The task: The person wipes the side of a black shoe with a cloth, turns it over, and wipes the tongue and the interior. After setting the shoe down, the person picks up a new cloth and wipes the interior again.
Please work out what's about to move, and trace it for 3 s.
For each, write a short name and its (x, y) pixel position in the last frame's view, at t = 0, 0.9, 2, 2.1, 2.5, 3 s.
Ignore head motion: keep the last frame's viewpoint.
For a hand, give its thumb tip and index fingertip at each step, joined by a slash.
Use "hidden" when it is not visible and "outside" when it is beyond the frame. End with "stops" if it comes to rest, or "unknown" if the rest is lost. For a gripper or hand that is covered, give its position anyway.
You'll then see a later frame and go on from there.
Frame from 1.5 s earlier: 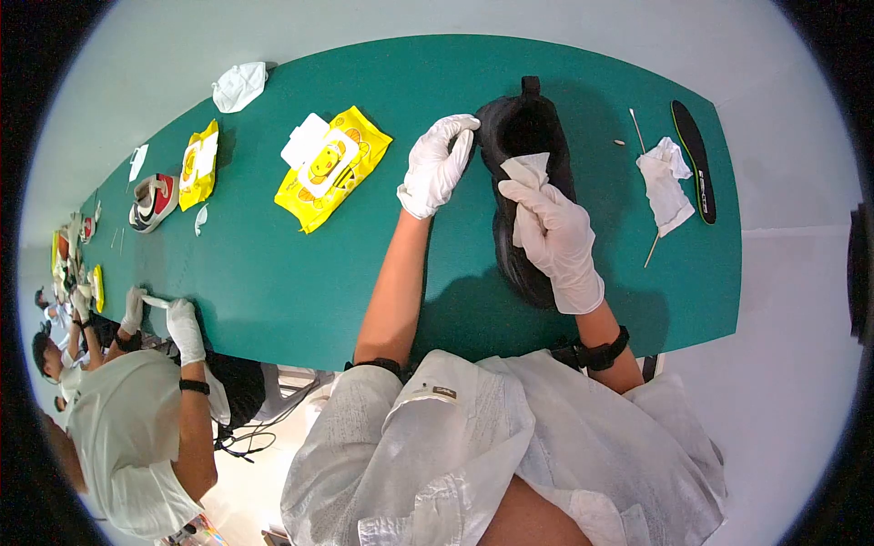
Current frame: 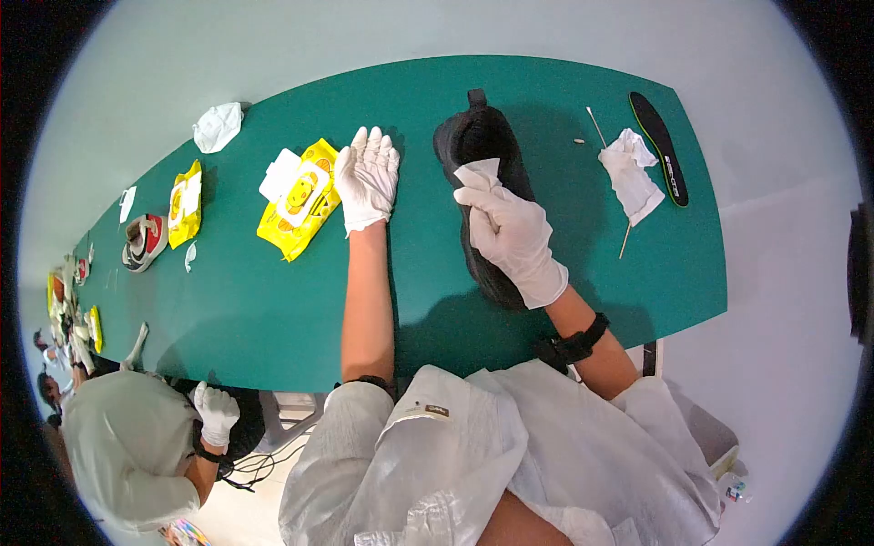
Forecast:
left hand: (343, 146)/(361, 129) (354, 157)/(367, 189) (441, 177)/(445, 182) stops

